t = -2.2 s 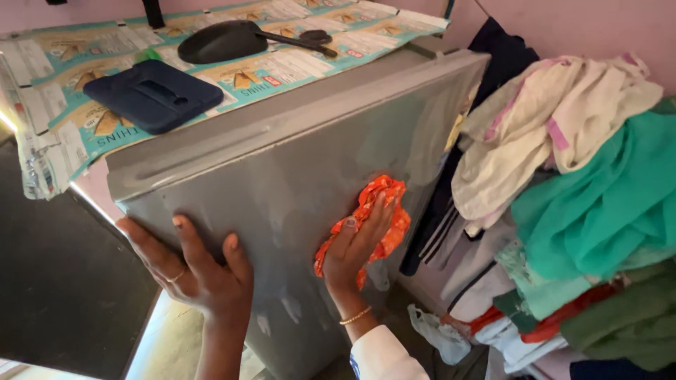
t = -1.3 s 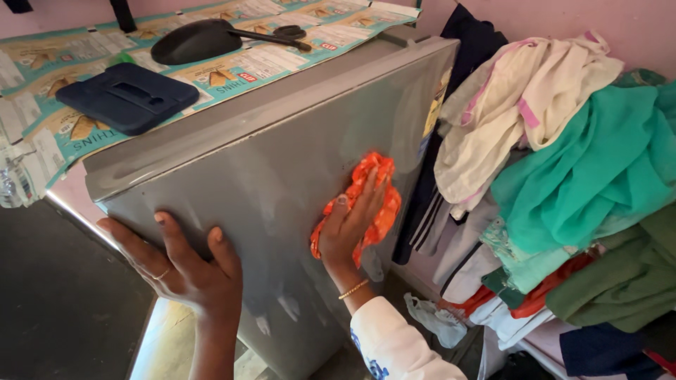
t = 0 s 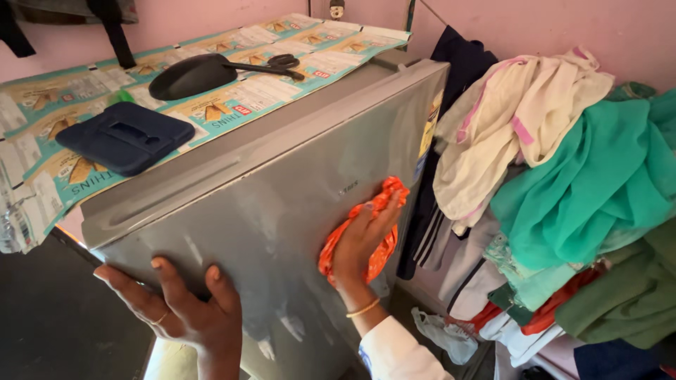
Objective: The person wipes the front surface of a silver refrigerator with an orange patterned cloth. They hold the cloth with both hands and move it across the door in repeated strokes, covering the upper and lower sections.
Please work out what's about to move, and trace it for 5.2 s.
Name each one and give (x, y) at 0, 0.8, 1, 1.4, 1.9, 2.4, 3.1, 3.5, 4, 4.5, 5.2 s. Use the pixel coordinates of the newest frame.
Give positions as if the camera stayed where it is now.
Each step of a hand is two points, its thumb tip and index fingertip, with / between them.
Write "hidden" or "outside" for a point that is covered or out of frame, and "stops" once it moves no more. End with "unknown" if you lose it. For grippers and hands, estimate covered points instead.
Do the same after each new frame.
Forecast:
orange patterned cloth: (365, 231) (372, 221) (354, 224) (373, 184) (352, 214) (379, 194) (401, 170) (384, 199) (408, 167) (367, 206) (395, 176)
right hand: (368, 204)/(396, 190) (378, 195)/(407, 182) (343, 209)/(384, 189) (364, 172)/(400, 145) (343, 202)/(375, 177) (386, 170)/(413, 152) (405, 146)/(432, 123) (373, 179)/(399, 155) (410, 143)/(434, 122) (354, 195)/(375, 166) (412, 138)/(411, 144)

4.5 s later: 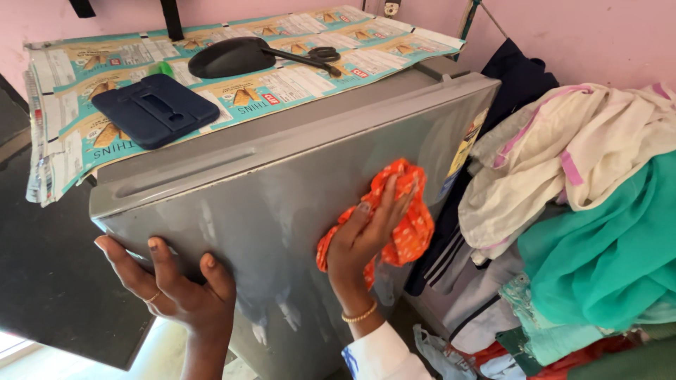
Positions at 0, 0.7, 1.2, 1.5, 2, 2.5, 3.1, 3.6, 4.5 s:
orange patterned cloth: (382, 218) (419, 189) (285, 208) (437, 136) (283, 179) (464, 121) (368, 238) (393, 214) (376, 212)
left hand: (203, 258)/(154, 241) (203, 256)/(152, 237) (211, 250)/(119, 243) (214, 253)/(120, 244) (215, 253)/(116, 252) (223, 256)/(120, 255) (213, 264)/(116, 259) (213, 264)/(117, 261) (211, 263)/(119, 263)
right hand: (370, 204)/(398, 177) (445, 152)/(443, 159) (280, 174)/(286, 168) (455, 89)/(460, 102) (229, 170)/(258, 160) (501, 75)/(509, 77) (336, 225)/(376, 205) (382, 202)/(425, 194) (354, 229)/(390, 210)

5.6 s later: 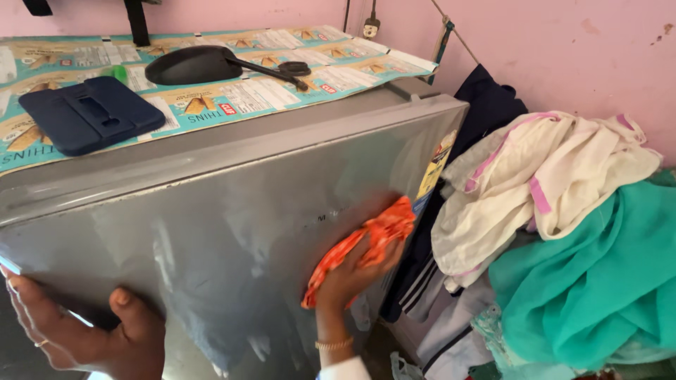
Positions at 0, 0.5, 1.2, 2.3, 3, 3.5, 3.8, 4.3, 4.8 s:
orange patterned cloth: (361, 248) (315, 266) (385, 200) (407, 191) (347, 159) (301, 175) (385, 160) (389, 194) (419, 182)
left hand: (123, 288)/(19, 281) (115, 287)/(13, 282) (127, 288)/(30, 279) (117, 293)/(49, 275) (223, 165)/(200, 142) stops
right hand: (365, 238)/(400, 234) (307, 263)/(343, 247) (386, 192)/(435, 185) (415, 169)/(443, 149) (316, 163)/(348, 115) (264, 196)/(279, 155) (373, 147)/(411, 110) (388, 184)/(411, 157) (428, 169)/(456, 136)

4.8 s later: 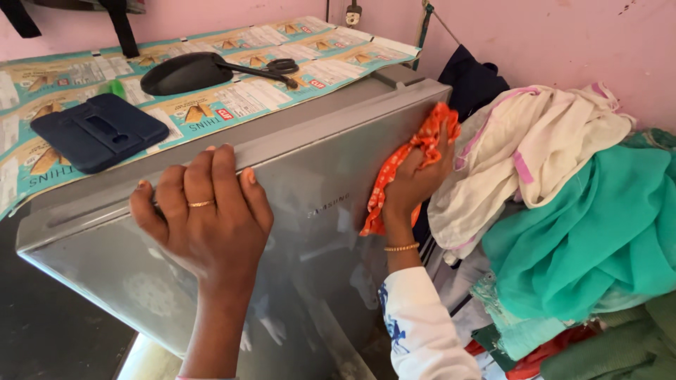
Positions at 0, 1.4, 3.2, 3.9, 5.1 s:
orange patterned cloth: (412, 167) (409, 180) (409, 209) (425, 168) (434, 135)
left hand: (238, 170)/(218, 154) (229, 191)/(219, 170) unknown
right hand: (419, 154)/(442, 122) (402, 163)/(438, 137) (433, 175)/(429, 161) (448, 128)/(435, 125) (444, 102)/(468, 75)

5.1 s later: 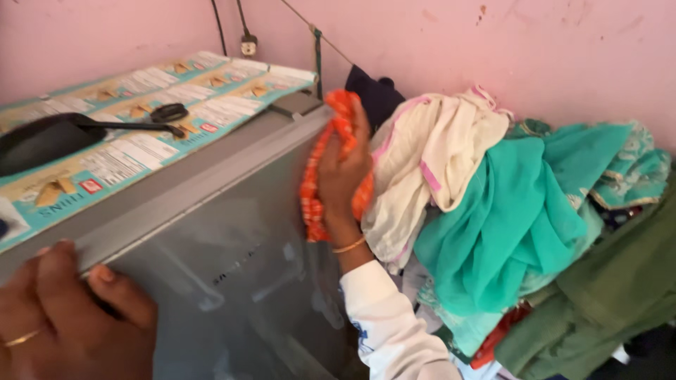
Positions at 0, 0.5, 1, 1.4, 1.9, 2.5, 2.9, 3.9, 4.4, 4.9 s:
orange patterned cloth: (335, 167) (308, 241) (259, 239) (284, 283) (253, 278) (221, 298) (275, 295) (286, 278) (182, 292) (172, 267)
left hand: (87, 297)/(67, 274) (89, 300)/(70, 274) (87, 299)/(71, 271) (82, 303)/(65, 272) (78, 309)/(63, 276) stops
right hand: (336, 134)/(353, 104) (275, 235)/(303, 189) (215, 249)/(239, 197) (259, 277)/(282, 231) (223, 273)/(250, 223) (174, 319)/(189, 270) (266, 268)/(300, 231) (297, 246)/(343, 224) (132, 319)/(168, 239) (112, 279)/(112, 209)

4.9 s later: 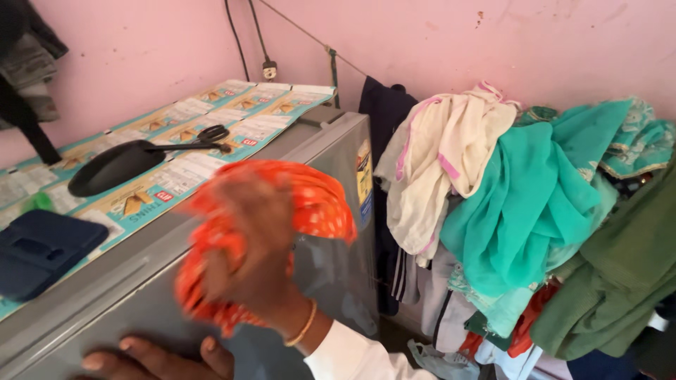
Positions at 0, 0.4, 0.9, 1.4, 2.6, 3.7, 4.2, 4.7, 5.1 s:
orange patterned cloth: (259, 234) (227, 251) (281, 205) (177, 299) (162, 335) (156, 326) (74, 369) (113, 352) (209, 275)
left hand: (203, 339)/(118, 339) (206, 333)/(120, 338) (199, 350)/(122, 334) (193, 334)/(112, 336) (144, 320)/(68, 323) (135, 335)/(27, 373) (160, 333)/(60, 352) (135, 345)/outside (132, 356)/outside
right hand: (219, 244)/(218, 192) (173, 297)/(175, 232) (254, 198)/(248, 173) (84, 364)/(85, 308) (97, 361)/(88, 320) (51, 366)/(43, 312) outside outside/(21, 330) (169, 273)/(183, 199)

